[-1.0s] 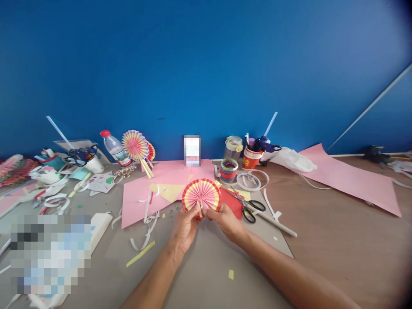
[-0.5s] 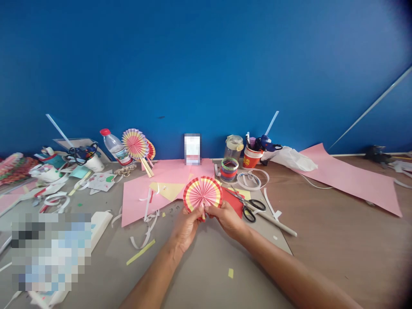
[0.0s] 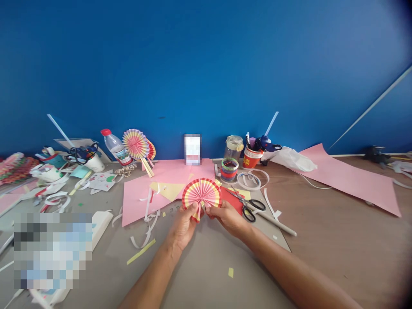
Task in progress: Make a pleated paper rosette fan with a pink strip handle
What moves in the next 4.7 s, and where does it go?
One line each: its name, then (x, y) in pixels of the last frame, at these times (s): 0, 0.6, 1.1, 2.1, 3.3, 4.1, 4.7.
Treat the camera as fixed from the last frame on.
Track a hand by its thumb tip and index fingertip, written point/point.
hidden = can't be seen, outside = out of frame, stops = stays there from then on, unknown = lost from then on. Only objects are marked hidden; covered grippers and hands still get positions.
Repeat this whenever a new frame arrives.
pink, yellow and red pleated paper rosette: (202, 197) (207, 201) (206, 209) (203, 200) (201, 199) (201, 192) (197, 196)
left hand: (200, 202)/(202, 200) (200, 203)/(203, 202) (206, 211)/(207, 206) (203, 204)/(204, 198) (202, 203)/(200, 199) (197, 200)/(200, 200) (194, 200)/(193, 201)
right hand: (206, 210)/(208, 213) (211, 201)/(210, 194) unknown

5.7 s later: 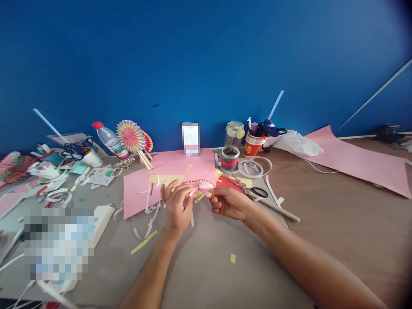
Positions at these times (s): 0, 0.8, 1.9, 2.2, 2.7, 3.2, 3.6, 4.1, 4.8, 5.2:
pink, yellow and red pleated paper rosette: (197, 187) (205, 195) (206, 199) (206, 199) (204, 199) (201, 193) (202, 191) (202, 192) (201, 191) (204, 192)
left hand: (194, 194)/(197, 190) (203, 201)/(207, 196) (200, 202)/(204, 200) (200, 203)/(204, 201) (199, 200)/(204, 202) (197, 200)/(202, 201) (198, 198)/(202, 199) (197, 199)/(201, 200) (192, 193)/(194, 189) (197, 198)/(205, 195)
right hand: (211, 189)/(214, 192) (211, 196)/(209, 196) (212, 198)/(209, 200) (212, 198)/(209, 201) (212, 200)/(208, 202) (211, 201)/(206, 203) (211, 198)/(205, 200) (209, 200)/(204, 203) (215, 194)/(209, 192) (215, 194)/(209, 197)

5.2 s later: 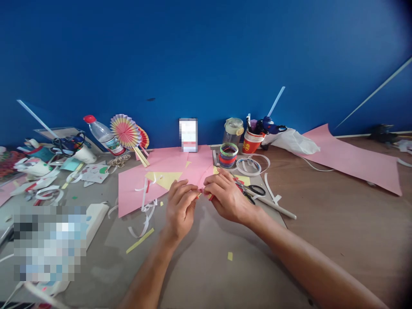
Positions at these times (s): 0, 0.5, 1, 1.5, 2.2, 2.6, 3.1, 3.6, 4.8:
pink, yellow and red pleated paper rosette: (201, 191) (200, 193) (206, 211) (208, 213) (210, 216) (210, 215) (206, 206) (203, 188) (197, 190)
left hand: (194, 196)/(202, 193) (195, 197)/(201, 192) (198, 197)/(197, 192) (201, 197)/(197, 194) (204, 197)/(201, 196) (205, 198)/(197, 190) (198, 193)/(193, 183) (202, 196)/(199, 187) (198, 194)/(192, 184)
right hand: (212, 193)/(206, 195) (208, 193)/(200, 193) (208, 195)/(206, 195) (207, 196)/(205, 195) (206, 195)/(206, 194) (208, 196)/(201, 191) (210, 191)/(210, 191) (214, 181)/(218, 182) (208, 189)/(214, 189)

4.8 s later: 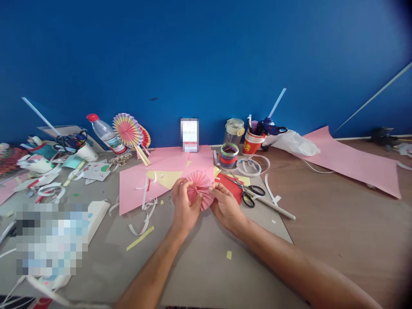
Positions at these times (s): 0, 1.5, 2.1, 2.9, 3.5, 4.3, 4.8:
pink, yellow and red pleated paper rosette: (197, 189) (202, 187) (205, 207) (206, 217) stops
left hand: (198, 193)/(192, 183) (190, 188)/(196, 180) (196, 192)/(199, 189) (203, 201)/(202, 202) (205, 197)/(203, 197) stops
right hand: (209, 188)/(214, 189) (215, 181)/(218, 183) (207, 191)/(211, 190) (204, 200)/(200, 188) (204, 199)/(201, 188) (204, 200)/(200, 191) (204, 200)/(205, 194)

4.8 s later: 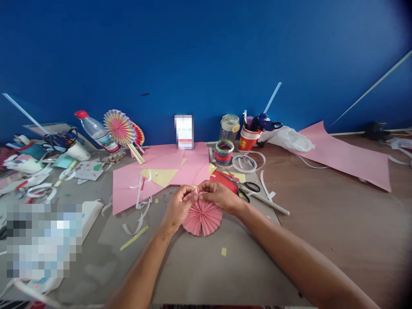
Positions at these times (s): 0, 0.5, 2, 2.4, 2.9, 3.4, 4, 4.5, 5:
pink, yellow and red pleated paper rosette: (202, 215) (199, 212) (198, 188) (199, 189) (205, 173) (195, 178) (189, 178) (199, 184) (198, 195)
left hand: (199, 195)/(196, 196) (198, 195)/(195, 191) (193, 190)/(196, 185) (195, 191)/(196, 182) (186, 187)/(186, 186) (193, 191)/(196, 184) (190, 189)/(189, 185) (199, 195)/(198, 194) (191, 189)/(191, 186)
right hand: (197, 199)/(199, 192) (200, 200)/(202, 195) (209, 179)/(213, 178) (210, 178)/(214, 178) (215, 176)/(218, 178) (204, 196)/(199, 199) (213, 183)/(214, 169) (211, 175)/(209, 174) (203, 186)/(203, 185)

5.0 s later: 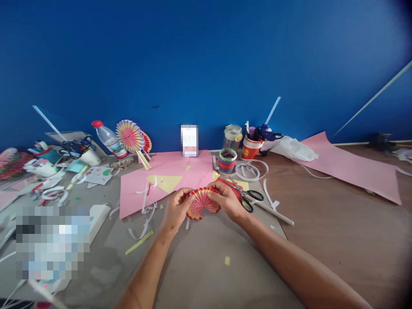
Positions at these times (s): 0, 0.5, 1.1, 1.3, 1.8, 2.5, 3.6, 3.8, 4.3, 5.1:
pink, yellow and red pleated paper rosette: (202, 202) (201, 205) (201, 208) (202, 208) stops
right hand: (207, 193)/(207, 191) (205, 197)/(203, 199) (207, 200)/(205, 201) (207, 200)/(206, 202) (202, 200)/(202, 201) (202, 200)/(203, 202) (204, 198)/(205, 201) (204, 199)/(205, 202) (203, 200)/(203, 202) (202, 202)/(205, 206)

